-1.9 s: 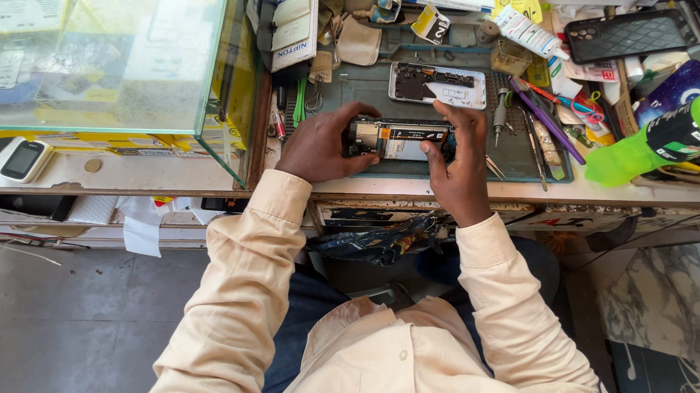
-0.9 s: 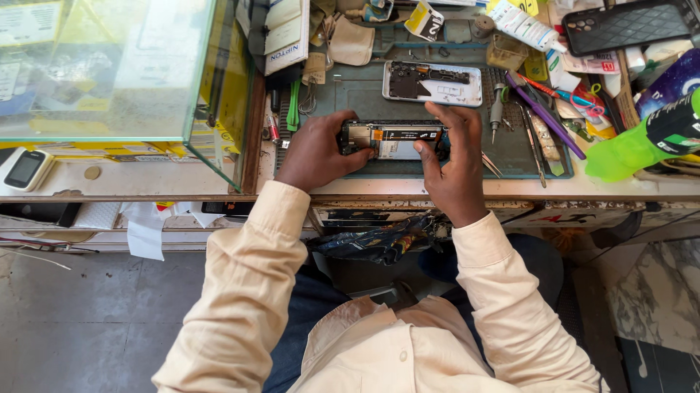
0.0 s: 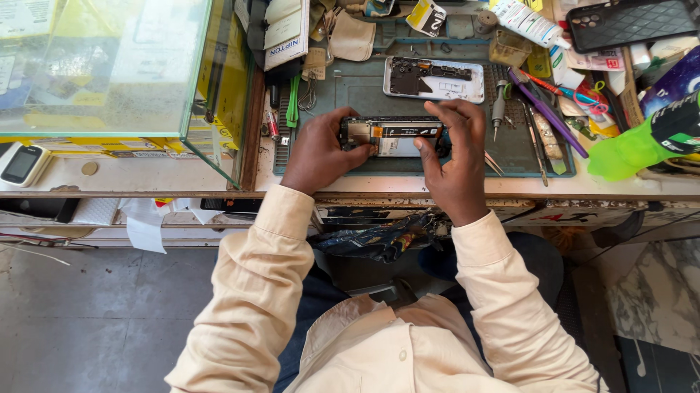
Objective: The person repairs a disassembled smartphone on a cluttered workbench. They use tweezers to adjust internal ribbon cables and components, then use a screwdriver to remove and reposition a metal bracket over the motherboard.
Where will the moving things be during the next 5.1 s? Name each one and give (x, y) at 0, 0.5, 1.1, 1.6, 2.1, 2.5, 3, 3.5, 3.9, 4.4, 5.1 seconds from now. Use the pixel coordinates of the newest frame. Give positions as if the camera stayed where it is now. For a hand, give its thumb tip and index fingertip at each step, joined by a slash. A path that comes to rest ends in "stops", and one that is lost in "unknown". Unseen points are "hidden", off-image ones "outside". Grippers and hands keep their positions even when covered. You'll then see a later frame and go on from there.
left hand: (372, 150)/(362, 122) (368, 145)/(373, 101) (344, 114)/(367, 106) (358, 139)/(363, 103) (376, 160)/(365, 105) (374, 169)/(367, 110) (381, 175)/(370, 112) (374, 176)/(368, 107) (382, 151)/(365, 111) (376, 150)/(359, 120) (384, 150)/(368, 113)
right hand: (416, 140)/(430, 105) (392, 173)/(423, 109) (397, 169)/(414, 123) (401, 160)/(415, 123) (398, 164)/(415, 123) (398, 171)/(419, 116) (406, 173)/(427, 111) (401, 172)/(423, 111) (400, 170)/(421, 110) (405, 171)/(431, 108) (458, 86)/(460, 69)

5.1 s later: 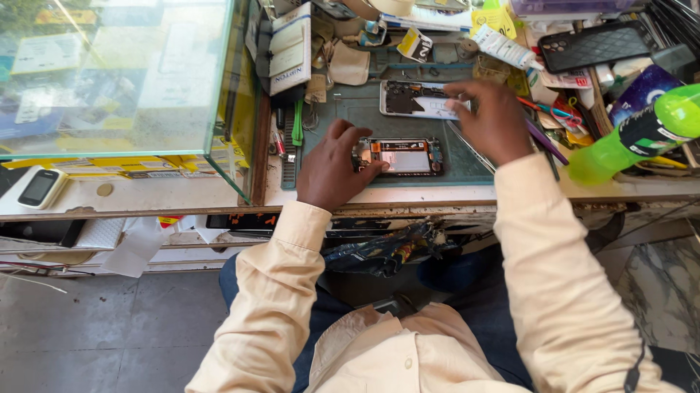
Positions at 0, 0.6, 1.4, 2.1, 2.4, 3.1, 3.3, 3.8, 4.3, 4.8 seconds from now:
narrow black speaker module: (434, 93) (451, 106) (474, 123) (449, 143) (445, 149) (440, 156) stops
left hand: (383, 165)/(368, 133) (381, 163)/(369, 138) (380, 164)/(368, 141) (386, 172)/(372, 142) (387, 173)/(372, 142) (387, 173)/(373, 140) (387, 173)/(373, 141) (387, 171)/(376, 140) (439, 183)/(419, 140) (437, 177)/(419, 139)
right hand: (447, 107)/(447, 92) (443, 89)/(444, 88) (468, 131)/(470, 117) (444, 154)/(441, 129) (440, 153)/(434, 127) (436, 158)/(428, 134) (438, 154)/(430, 132) (439, 153)/(430, 133) (437, 155)/(429, 134) (437, 156)/(435, 136)

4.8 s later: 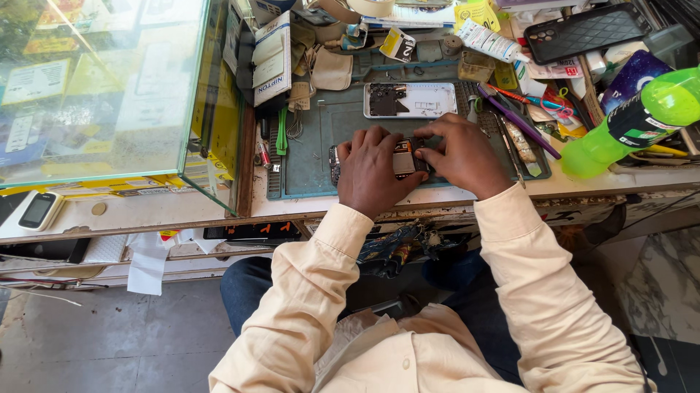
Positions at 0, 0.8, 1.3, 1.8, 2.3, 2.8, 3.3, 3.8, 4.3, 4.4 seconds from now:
opened smartphone chassis: (381, 162) (380, 163) (382, 160) (380, 159) (372, 158) (370, 158) (367, 164) stops
black motherboard cover bracket: (385, 100) (385, 100) (385, 100) (385, 100) (381, 98) (380, 97) (398, 69) (426, 105) (421, 127) (420, 128)
left hand: (421, 178)/(399, 140) (422, 181)/(410, 138) (424, 176)/(409, 135) (422, 176)/(408, 137) (423, 175)/(405, 137) (422, 175)/(404, 139) (413, 167)/(403, 143) (336, 177)/(318, 145) (346, 181)/(326, 145) (347, 181)/(327, 144)
right hand: (420, 156)/(417, 135) (434, 175)/(425, 143) (431, 170)/(424, 139) (435, 153)/(432, 135) (383, 106)/(386, 76) (381, 110)/(383, 79) (410, 68)/(419, 55) (443, 116)/(453, 110) (427, 144)/(433, 132) (426, 146)/(430, 134)

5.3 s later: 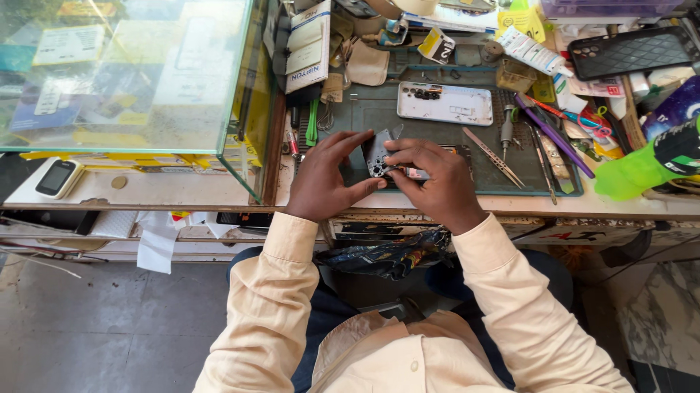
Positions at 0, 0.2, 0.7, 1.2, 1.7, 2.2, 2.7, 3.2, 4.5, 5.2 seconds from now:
black motherboard cover bracket: (380, 154) (380, 154) (389, 160) (392, 161) (391, 162) (391, 162) (391, 162) (391, 162) (383, 133) (390, 140)
left hand: (386, 187)/(373, 128) (383, 187)/(372, 128) (385, 193)/(382, 132) (381, 191)/(382, 131) (383, 186)/(383, 131) (383, 187)/(384, 131) (382, 187)/(383, 132) (383, 188)/(382, 131) (376, 155)/(376, 106) (379, 166)/(383, 108)
right hand: (390, 172)/(391, 160) (395, 176)/(396, 152) (430, 168)/(438, 150) stops

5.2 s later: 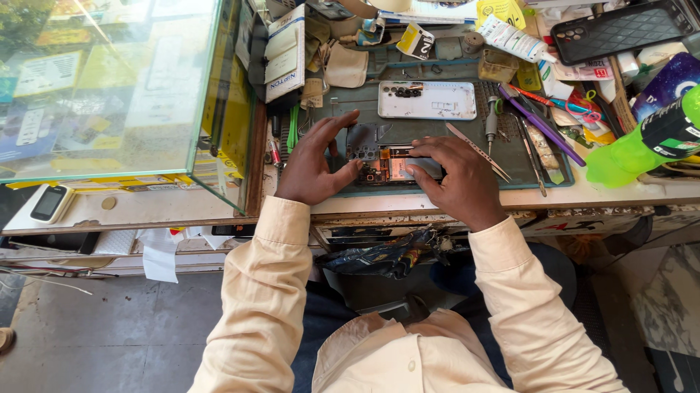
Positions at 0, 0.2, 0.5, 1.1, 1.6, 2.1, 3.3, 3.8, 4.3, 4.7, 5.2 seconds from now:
black motherboard cover bracket: (363, 143) (360, 142) (359, 142) (357, 139) (356, 138) (357, 138) (356, 136) (358, 135) (351, 128) (332, 126) (341, 129)
small white SIM tray: (444, 106) (444, 106) hidden hidden hidden hidden (446, 109) (426, 119) (405, 130) stops
bunch of small black camera modules: (408, 93) (408, 93) (408, 93) (402, 90) (400, 99) (389, 134) (397, 140) stops
left hand: (358, 169)/(356, 111) (357, 168)/(353, 110) (354, 166)/(351, 109) (355, 164)/(352, 106) (353, 162)/(349, 106) (355, 162)/(350, 106) (356, 162)/(349, 108) (356, 161)/(350, 106) (352, 153)/(344, 105) (336, 142)/(318, 105) (344, 145)/(327, 108)
right hand: (408, 169)/(416, 154) (411, 161)/(416, 147) (418, 100)/(421, 95) (406, 94)/(406, 91) (404, 97)/(406, 95) (395, 137)/(395, 130) (450, 106)/(456, 100) (429, 115)/(432, 110) (464, 117)/(463, 112) (495, 132)/(499, 126) (477, 159)/(478, 146)

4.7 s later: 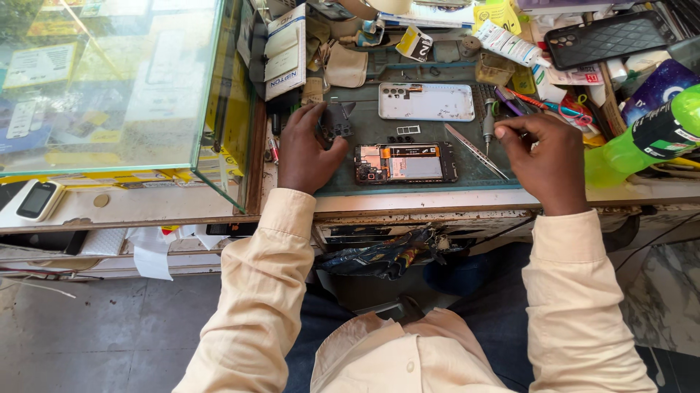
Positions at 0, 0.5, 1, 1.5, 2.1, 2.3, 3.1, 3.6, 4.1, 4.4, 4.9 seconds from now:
gray precision screwdriver: (489, 123) (489, 123) (490, 116) (501, 80) (474, 85) (474, 79) (470, 75) (456, 89) (440, 98) (443, 96) (446, 94)
left hand: (340, 137)/(322, 100) (347, 141)/(331, 104) stops
right hand: (497, 130)/(501, 124) (478, 156)/(479, 144) (486, 129)/(498, 108) (493, 88)/(501, 74) (471, 93)/(480, 78) (470, 86)/(475, 71) (466, 80)/(473, 67) (451, 100)/(455, 85) (433, 112)/(441, 102) (436, 108)/(442, 98) (440, 102)/(446, 91)

